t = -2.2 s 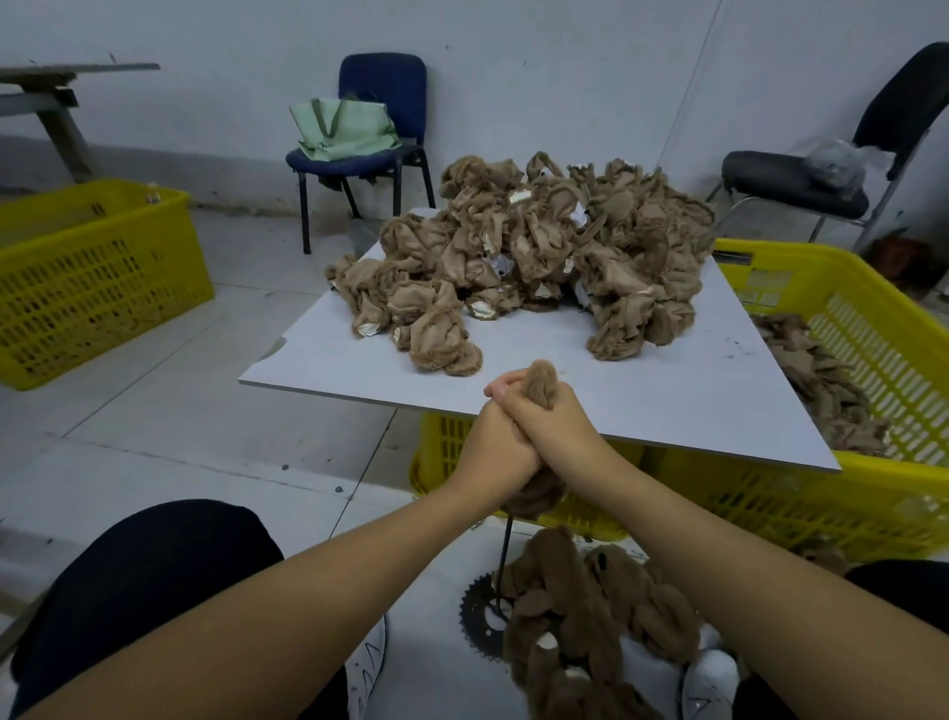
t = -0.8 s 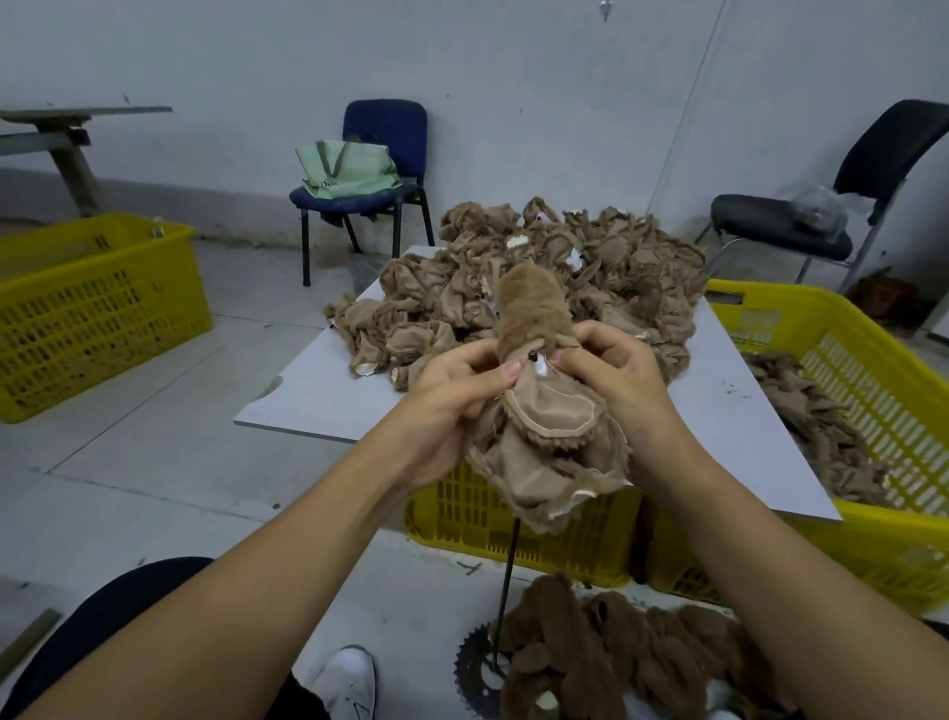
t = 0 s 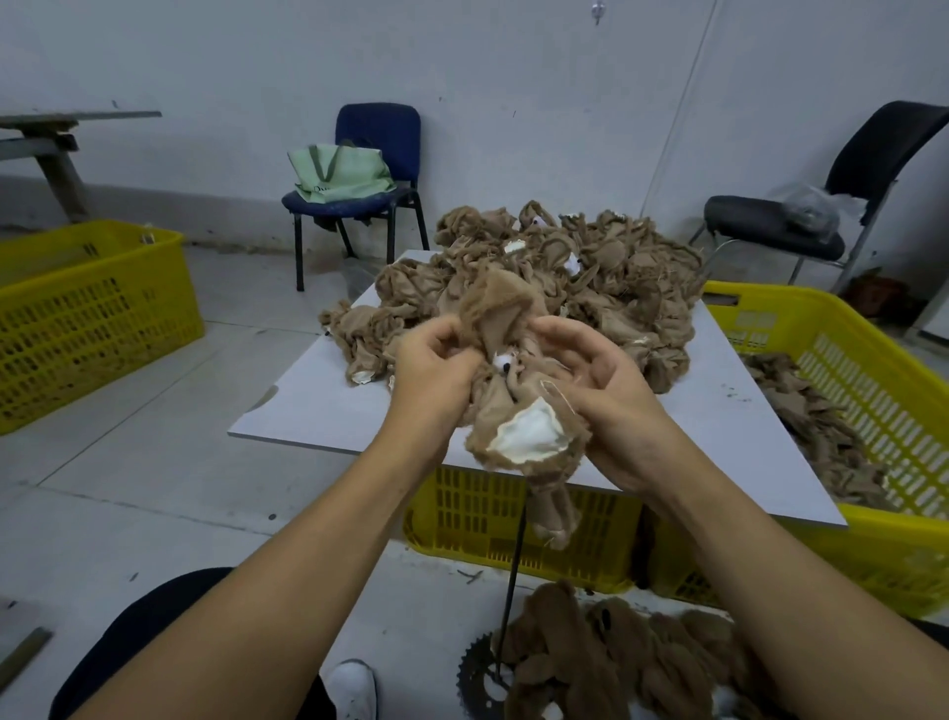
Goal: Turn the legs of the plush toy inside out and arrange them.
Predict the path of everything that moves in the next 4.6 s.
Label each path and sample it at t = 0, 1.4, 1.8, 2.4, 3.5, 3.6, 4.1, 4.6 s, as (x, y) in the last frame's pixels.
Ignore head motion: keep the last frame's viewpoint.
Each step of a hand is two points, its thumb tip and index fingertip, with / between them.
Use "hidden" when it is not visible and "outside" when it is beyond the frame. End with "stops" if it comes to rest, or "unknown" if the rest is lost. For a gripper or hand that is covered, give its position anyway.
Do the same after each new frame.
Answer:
brown plush toy skin: (519, 393) (560, 396) (566, 381) (564, 362) (584, 376) (580, 377) (531, 369) (553, 375)
left hand: (488, 350)/(494, 354) (532, 410)/(544, 369) (525, 376)/(537, 371) (521, 361)/(504, 373) (569, 376)/(557, 396) (566, 382)/(551, 393) (484, 353)/(483, 349) (543, 357)/(526, 378)
right hand: (525, 386)/(526, 331) (557, 379)/(586, 391) unknown

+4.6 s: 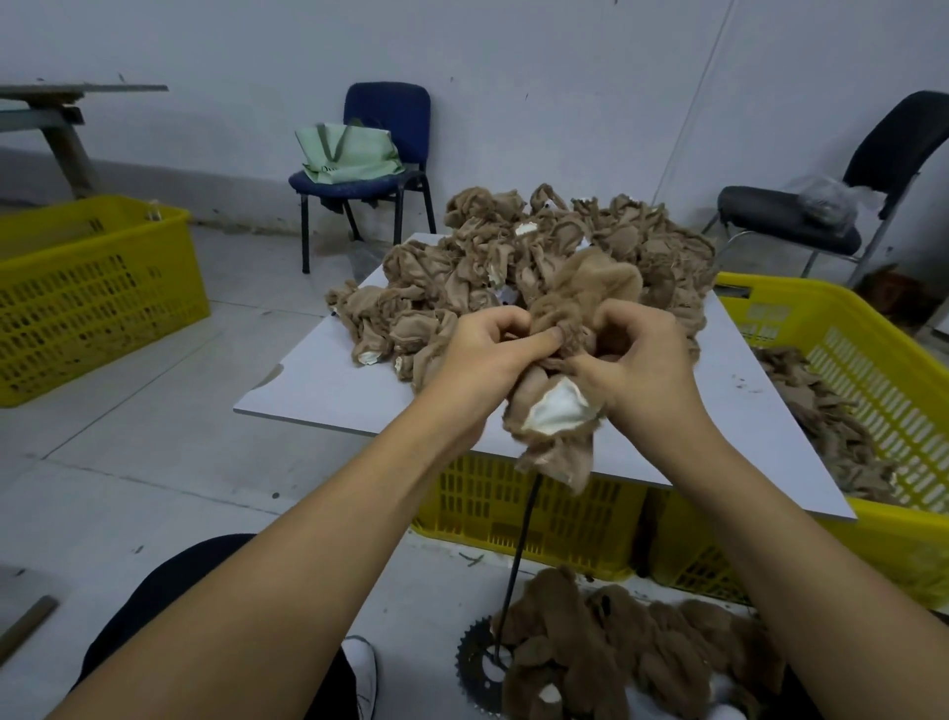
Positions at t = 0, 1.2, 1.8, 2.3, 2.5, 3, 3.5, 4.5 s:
brown plush toy skin: (566, 356) (570, 322) (568, 301) (582, 313) (580, 296) (543, 291) (589, 286) (569, 293)
left hand: (556, 337)/(538, 359) (549, 369)/(566, 347) (515, 333)/(526, 329) (578, 345)/(590, 335) (574, 317)/(576, 342) (523, 327)/(513, 330) (563, 345)/(551, 359) (529, 345)/(511, 366)
right hand: (564, 351)/(599, 361) (592, 329)/(592, 321) (541, 358)/(558, 358) (597, 318)/(625, 334) (576, 321)/(604, 298) (541, 341)/(544, 316) (569, 342)/(601, 342) (544, 357)/(565, 337)

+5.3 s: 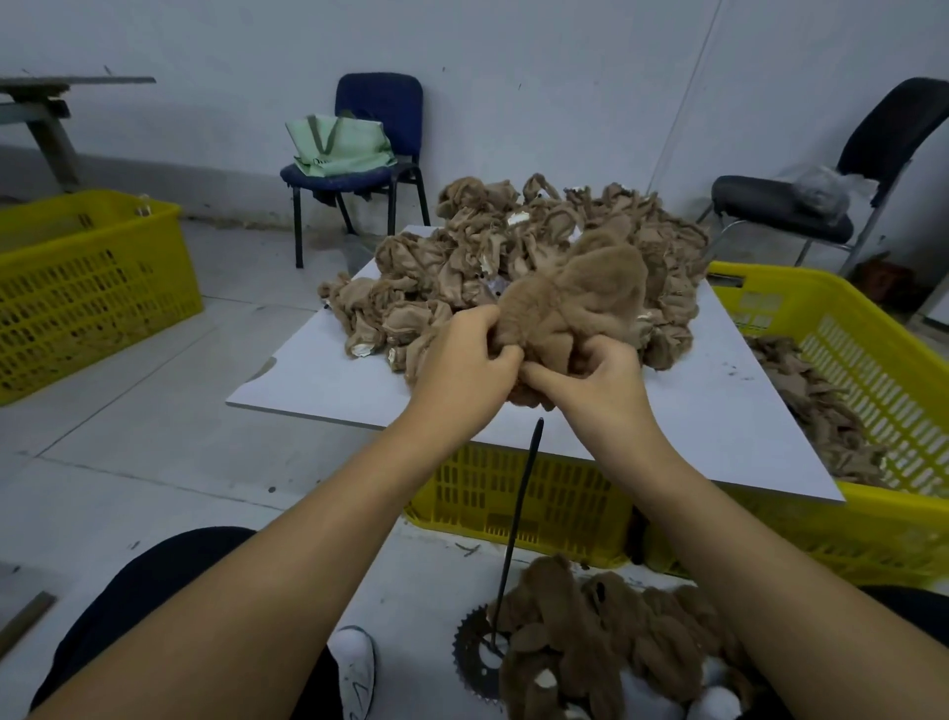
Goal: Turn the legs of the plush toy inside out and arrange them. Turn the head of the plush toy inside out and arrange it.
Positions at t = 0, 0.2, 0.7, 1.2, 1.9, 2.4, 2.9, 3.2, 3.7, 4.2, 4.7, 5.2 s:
brown plush toy skin: (566, 309) (590, 295) (586, 382) (562, 398) (581, 447) (548, 445) (534, 432) (542, 444) (540, 444) (538, 483) (571, 453) (557, 449)
left hand: (508, 346)/(509, 358) (546, 379)/(538, 392) (516, 439)/(508, 462) (510, 485)/(517, 476) (530, 423)/(547, 405) (548, 427)/(531, 434) (511, 429)/(526, 428) (517, 417)/(535, 421) (510, 442)/(525, 439) (521, 466)/(529, 469) (576, 393)/(579, 376) (573, 438)/(537, 410)
right hand: (516, 371)/(527, 363) (561, 347)/(569, 351) (578, 401)/(561, 399) (531, 483)/(515, 464) (542, 439)/(554, 417) (533, 469)/(531, 403) (526, 420)/(526, 390) (528, 431)/(528, 411) (522, 409)/(533, 413) (527, 498)/(516, 497) (529, 492)/(530, 467) (564, 431)/(585, 334)

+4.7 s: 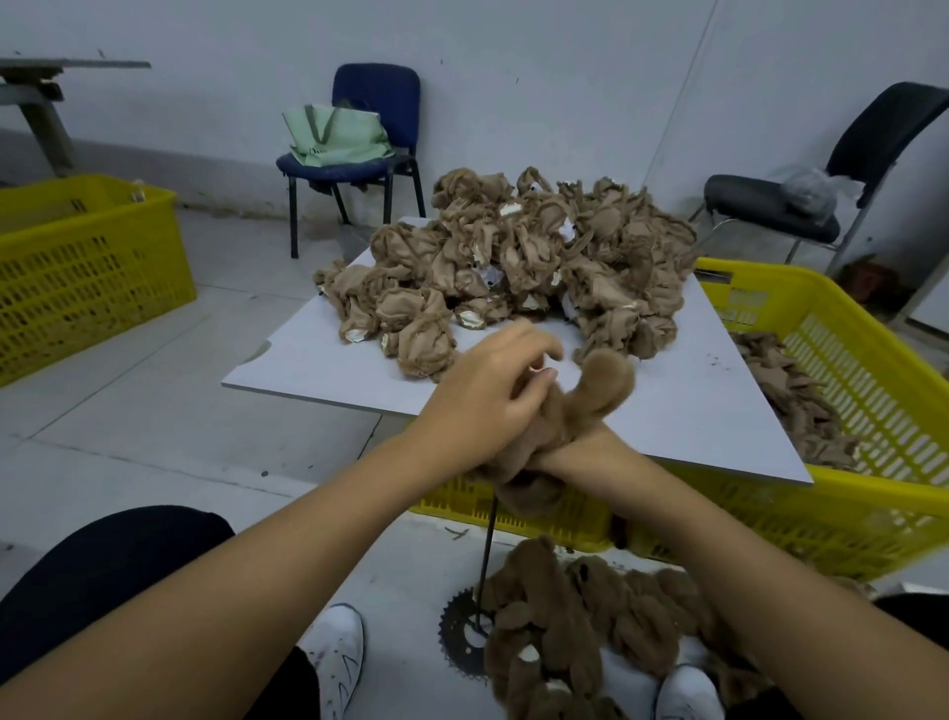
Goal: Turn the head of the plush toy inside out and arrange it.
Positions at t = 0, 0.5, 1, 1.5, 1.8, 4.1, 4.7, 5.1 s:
brown plush toy skin: (552, 428) (538, 424) (528, 473) (534, 415) (541, 425) (540, 409) (529, 388) (524, 404)
left hand: (557, 370)/(560, 355) (554, 413)/(520, 388) (533, 450)/(508, 419) (514, 421)/(517, 388) (504, 439)/(530, 383) (562, 379)/(610, 300) (551, 394)/(530, 371) (508, 413)/(523, 370)
right hand: (513, 466)/(514, 442) (545, 406)/(567, 316) (521, 437)/(513, 443) (541, 439)/(521, 420) (513, 426)/(504, 431) (509, 403)/(505, 392) (522, 393)/(499, 380) (540, 395)/(571, 341)

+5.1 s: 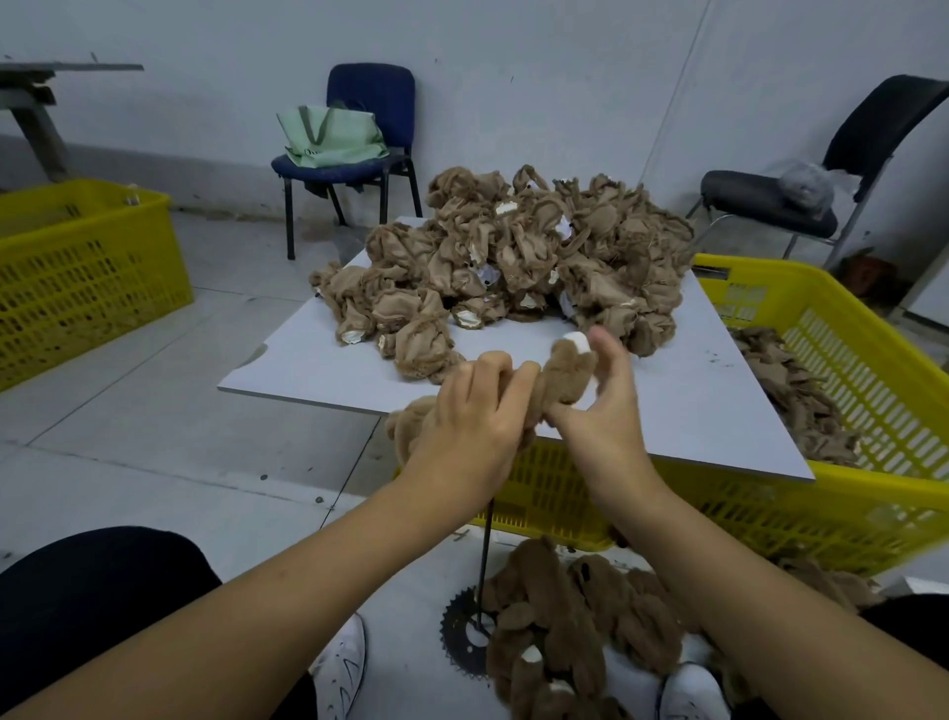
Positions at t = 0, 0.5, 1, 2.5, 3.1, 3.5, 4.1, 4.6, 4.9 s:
brown plush toy skin: (522, 404) (499, 430) (466, 426) (526, 417) (506, 420) (517, 428) (502, 433) (509, 448) (522, 449)
left hand: (506, 413)/(521, 370) (517, 469)/(531, 409) (535, 387)/(531, 367) (506, 456)/(498, 347) (514, 401)/(502, 379) (528, 408)/(511, 387) (508, 377)/(531, 371) (535, 412)/(520, 410) (534, 381)/(529, 392)
right hand: (538, 395)/(569, 339) (524, 437)/(508, 443) (532, 407)/(522, 416) (545, 410)/(526, 376) (516, 439)/(495, 413) (508, 466)/(475, 486) (514, 370)/(525, 342) (535, 370)/(501, 371) (536, 360)/(505, 359)

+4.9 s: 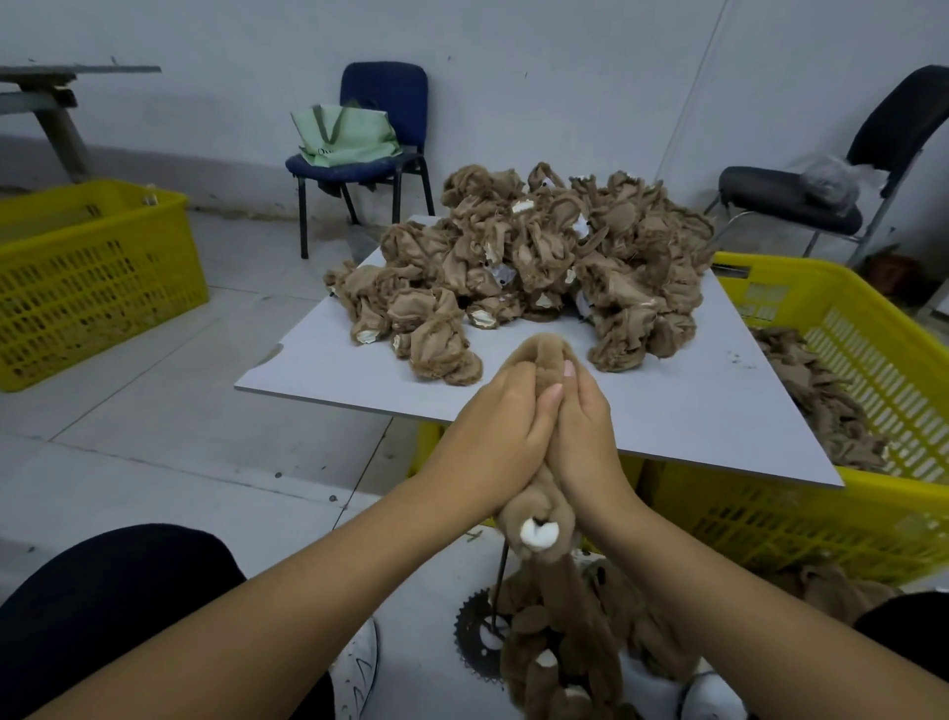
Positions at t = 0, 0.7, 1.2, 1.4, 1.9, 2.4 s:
brown plush toy skin: (543, 453) (537, 490) (542, 481) (532, 504) (546, 468) (549, 319)
left hand: (556, 384)/(549, 395) (556, 411)/(543, 430) (554, 385)/(547, 383) (550, 447)/(530, 484) (554, 387)/(561, 393) (490, 210)/(497, 225)
right hand: (557, 362)/(525, 361) (520, 430)/(510, 440) (528, 382)/(510, 403) (526, 449)/(514, 482) (529, 401)/(524, 426) (595, 315)/(570, 327)

